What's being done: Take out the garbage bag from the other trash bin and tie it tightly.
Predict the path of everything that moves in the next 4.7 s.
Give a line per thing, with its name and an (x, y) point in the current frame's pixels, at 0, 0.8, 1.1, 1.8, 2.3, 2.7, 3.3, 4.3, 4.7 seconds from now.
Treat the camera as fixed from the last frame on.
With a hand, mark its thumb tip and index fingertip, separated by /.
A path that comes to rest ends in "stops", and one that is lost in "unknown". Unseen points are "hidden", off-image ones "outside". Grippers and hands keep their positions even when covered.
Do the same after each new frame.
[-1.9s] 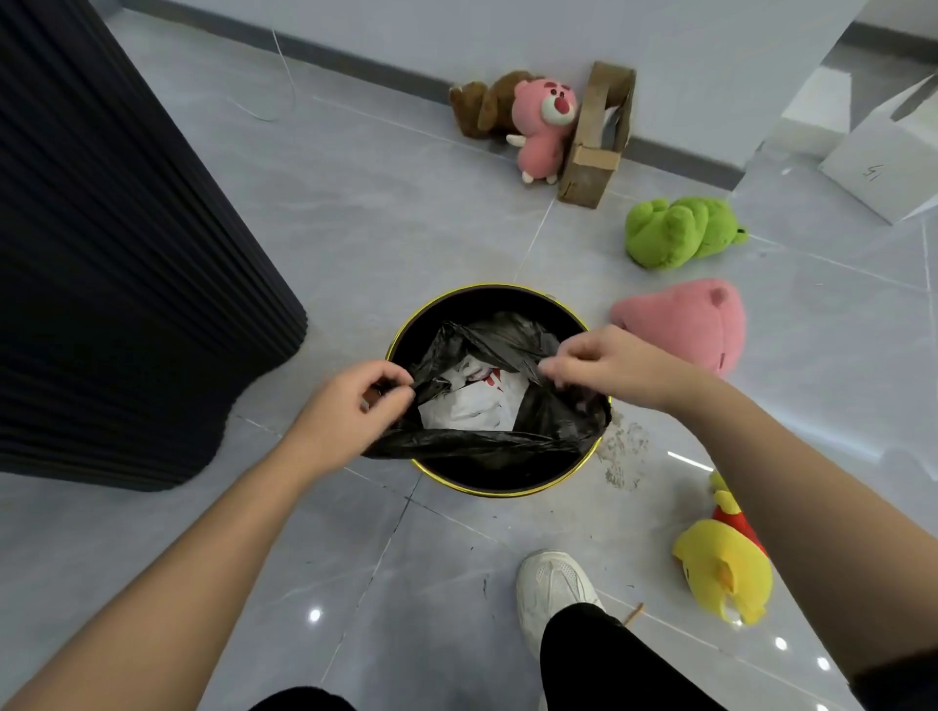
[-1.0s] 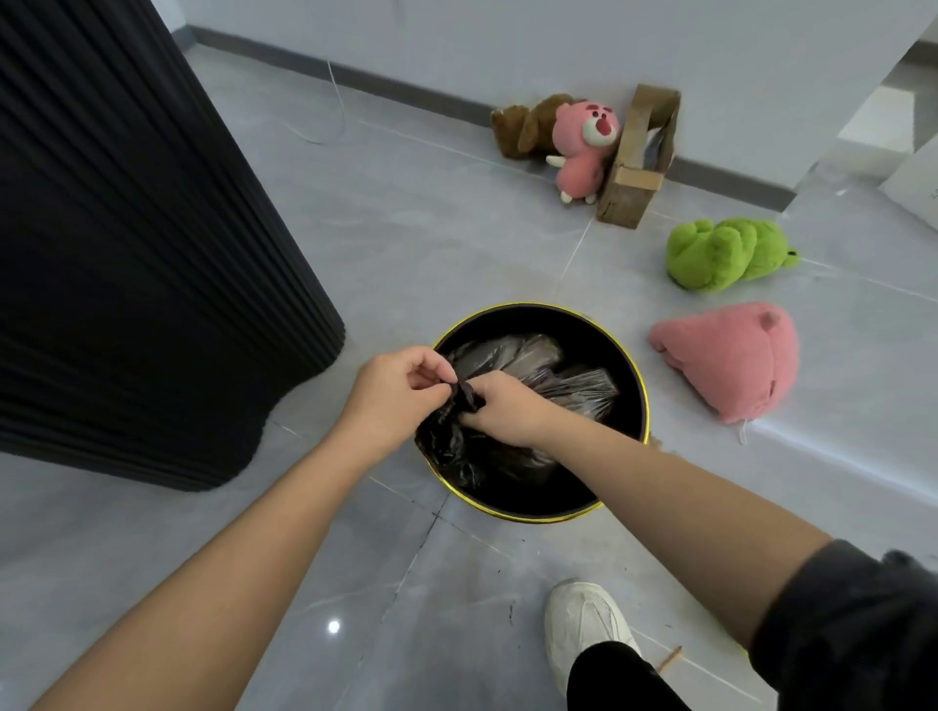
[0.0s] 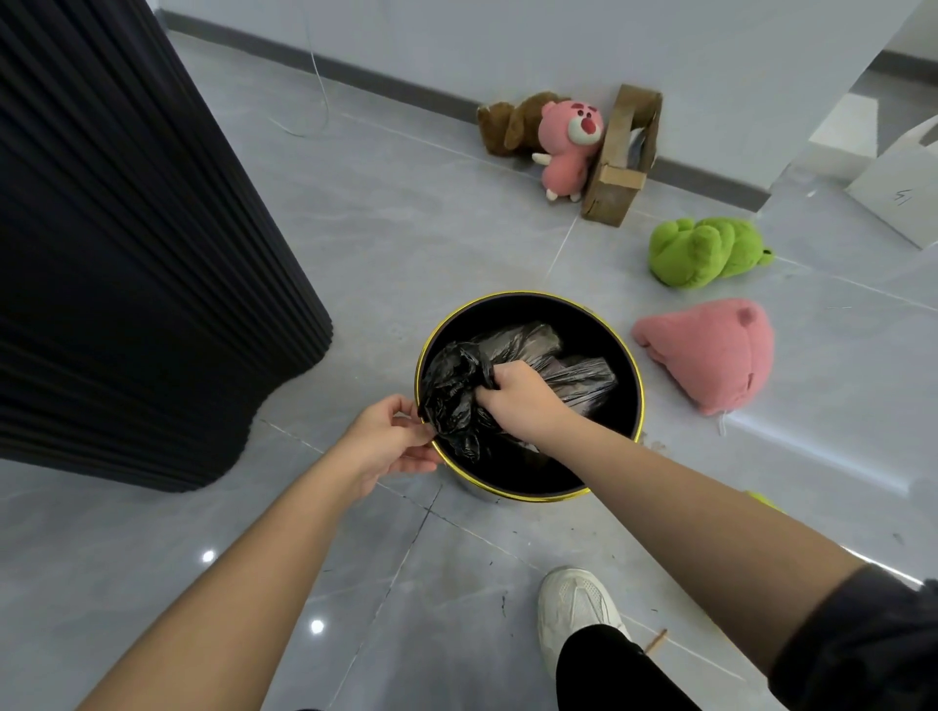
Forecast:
filled black garbage bag: (513, 386) (572, 378) (619, 341) (374, 329) (336, 562) (357, 544) (344, 539) (338, 547) (342, 533)
left hand: (434, 431)/(428, 420) (482, 411)/(473, 405) (504, 404)/(488, 395) (272, 388)/(248, 284) (341, 501)/(331, 461) (378, 493)/(348, 439) (341, 467)/(351, 473) (323, 449)/(335, 450) (317, 461)/(317, 431)
right hand: (474, 393)/(489, 409) (580, 289)/(578, 312) (680, 207)/(670, 222) (360, 85)/(353, 116) (281, 421)/(285, 447) (345, 423)/(357, 439) (358, 543)/(347, 434) (318, 516)/(315, 490) (347, 460)/(332, 446)

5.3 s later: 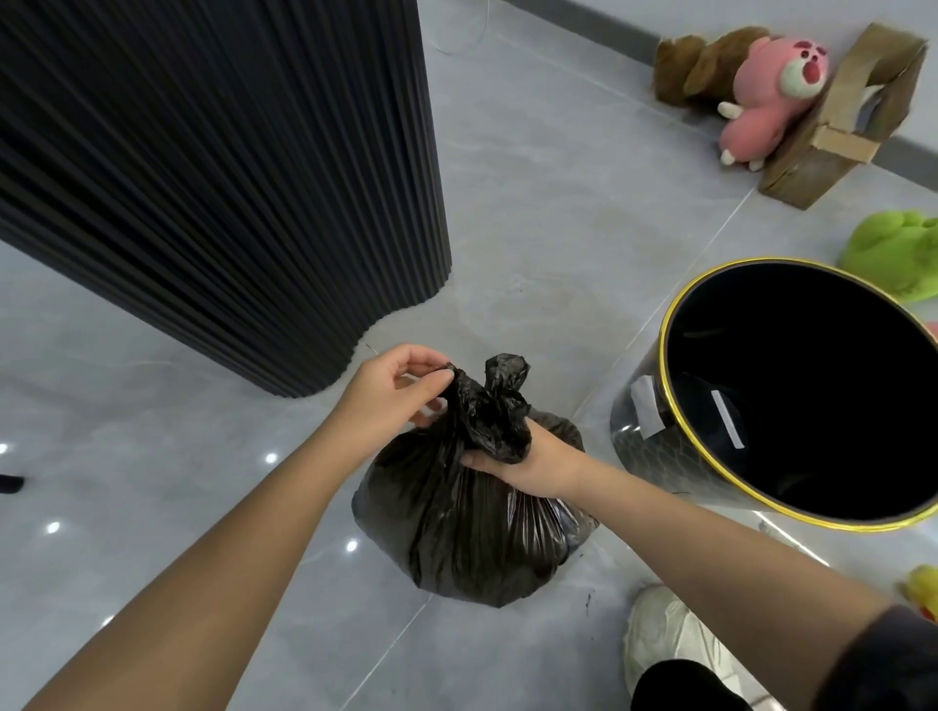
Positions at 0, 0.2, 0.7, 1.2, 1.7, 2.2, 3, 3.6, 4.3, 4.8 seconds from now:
filled black garbage bag: (472, 506) (477, 500) (501, 492) (500, 513) (499, 515) (496, 499) (515, 490) (529, 499) (521, 492) (525, 492)
left hand: (447, 377)/(450, 366) (438, 471)/(437, 424) (460, 447)/(470, 432) (454, 426)/(460, 430) (477, 397)/(480, 410) (434, 410)/(440, 400) (480, 462)/(463, 421) (479, 455)/(510, 385) (452, 412)/(454, 377) (467, 422)/(472, 445)
right hand: (454, 455)/(453, 440) (469, 445)/(461, 429) (497, 435)/(493, 440) (471, 480)/(475, 469) (465, 478)/(476, 485) (483, 457)/(488, 457) (520, 419)/(507, 414) (473, 435)/(486, 425) (494, 430)/(495, 452) (490, 439)/(502, 462)

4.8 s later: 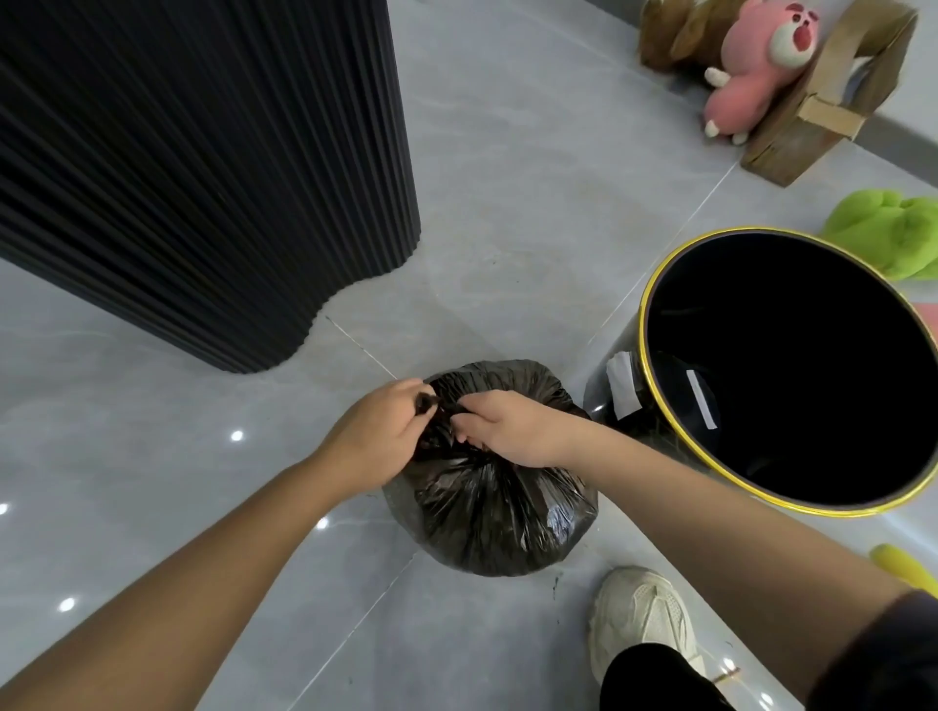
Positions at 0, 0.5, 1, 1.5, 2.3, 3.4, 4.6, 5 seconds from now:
filled black garbage bag: (491, 476) (482, 465) (479, 464) (460, 463) (464, 459) (467, 438) (455, 451) (479, 455)
left hand: (429, 401)/(435, 426) (431, 385)/(451, 389) (436, 408)/(428, 435) (401, 377)/(403, 414) (422, 457)/(399, 414) (425, 447)/(380, 356) (402, 432)/(379, 370) (417, 422)/(425, 389)
right hand: (455, 420)/(467, 444) (462, 414)/(480, 425) (471, 422)/(481, 423) (454, 369)/(457, 372) (446, 372)/(444, 385) (460, 346)/(445, 346) (441, 370)/(431, 371) (445, 374)/(450, 381)

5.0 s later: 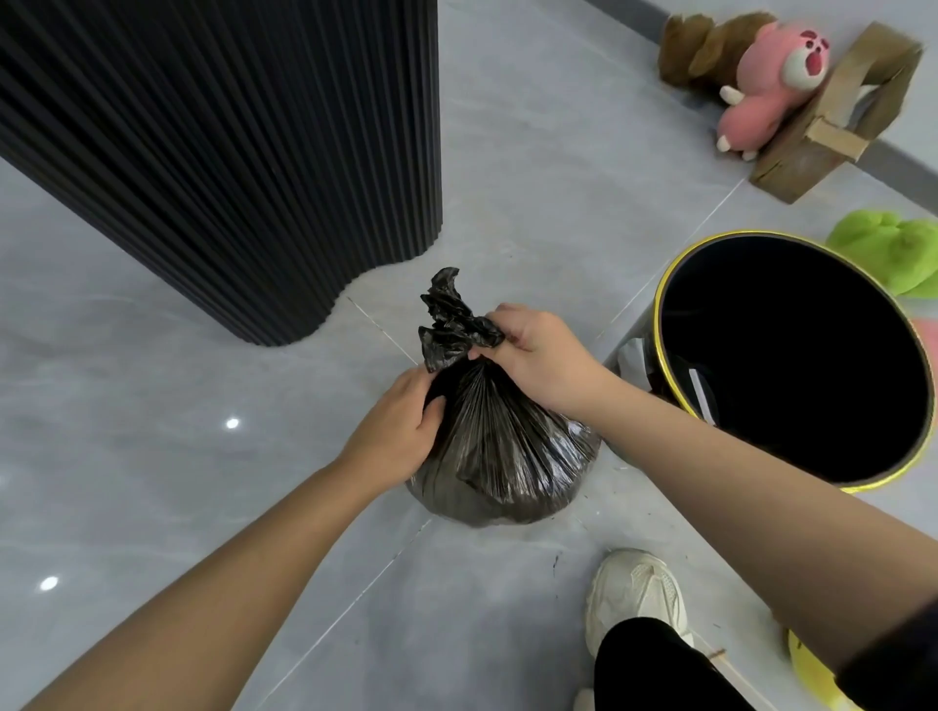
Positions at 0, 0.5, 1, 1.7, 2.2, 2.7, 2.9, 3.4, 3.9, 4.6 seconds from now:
filled black garbage bag: (498, 425) (517, 402) (525, 451) (515, 452) (510, 452) (477, 405) (466, 420) (515, 417) (495, 475) (510, 463)
left hand: (441, 392)/(448, 364) (447, 401)/(459, 377) (455, 408)/(475, 346) (445, 395)/(466, 365) (452, 398)/(423, 414) (482, 423)/(463, 454) (498, 446)/(477, 466) (457, 387)/(470, 399) (517, 411)/(540, 405) (503, 401)/(511, 391)
right hand: (473, 346)/(477, 354) (510, 331)/(503, 348) (476, 374)/(483, 398) (478, 374)/(475, 393) (468, 397)/(479, 422) (496, 383)/(485, 399) (493, 397)/(479, 403) (536, 411)/(519, 425) (527, 421)/(526, 447) (525, 419)/(516, 410)

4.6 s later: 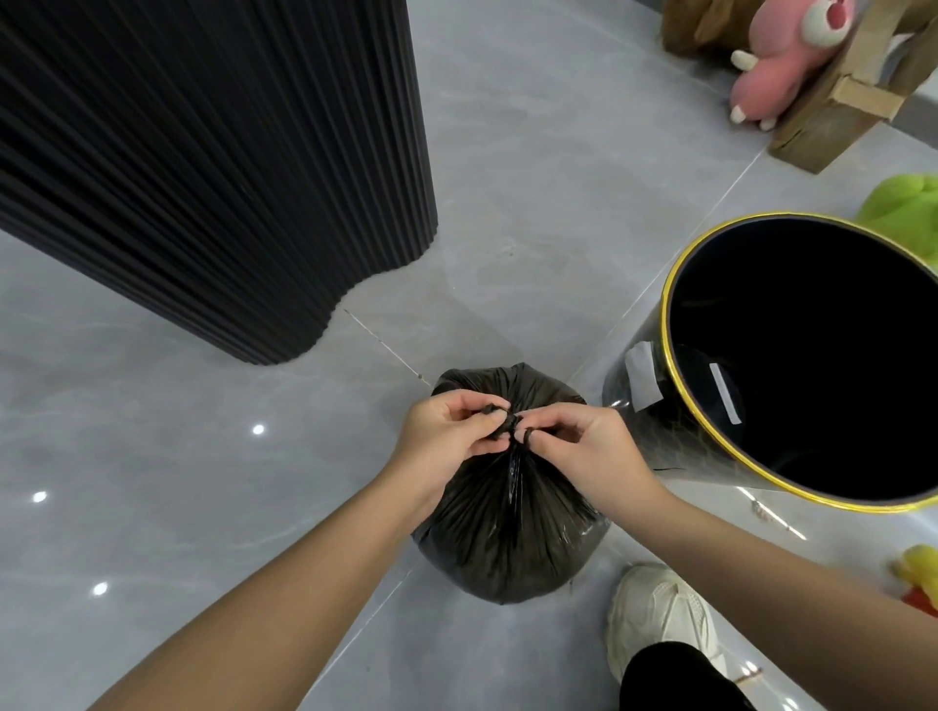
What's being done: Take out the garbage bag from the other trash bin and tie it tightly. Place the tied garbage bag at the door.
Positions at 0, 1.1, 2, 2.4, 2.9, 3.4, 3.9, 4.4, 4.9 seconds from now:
filled black garbage bag: (510, 487) (508, 481) (504, 472) (497, 470) (494, 470) (492, 468) (518, 438) hidden hidden
left hand: (501, 418)/(508, 408) (496, 413)/(492, 416) (504, 411)/(511, 417) (503, 411)/(503, 414) (509, 416)/(517, 416) (481, 416)/(489, 416) (478, 424)/(487, 418) unknown
right hand: (525, 437)/(514, 430) (516, 421)/(505, 411) (516, 405)/(512, 402) (521, 411)/(511, 416) (520, 420)/(525, 418) (512, 438)/(510, 434) (527, 422)/(523, 423) unknown

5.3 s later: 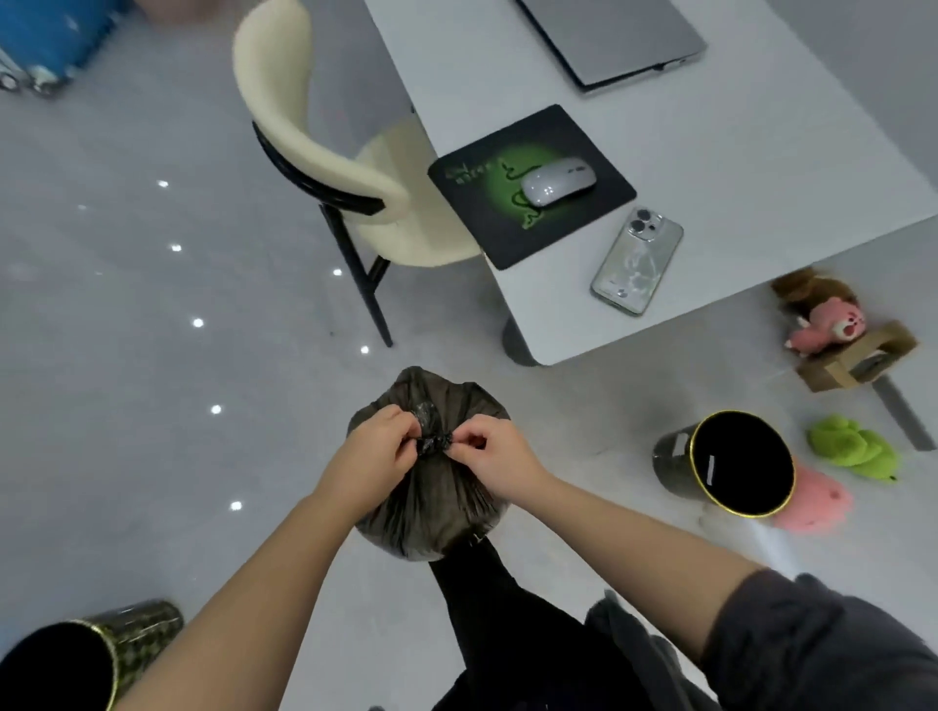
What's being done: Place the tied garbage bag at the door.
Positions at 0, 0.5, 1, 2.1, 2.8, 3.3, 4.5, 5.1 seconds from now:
filled black garbage bag: (429, 465) (171, 256) (31, 42) outside outside outside outside outside
left hand: (413, 438)/(418, 439) (149, 230)/(157, 228) (25, 5)/(34, 11) outside outside outside outside outside
right hand: (447, 451)/(447, 450) (189, 232)/(183, 227) (55, 19)/(49, 16) outside outside outside outside outside

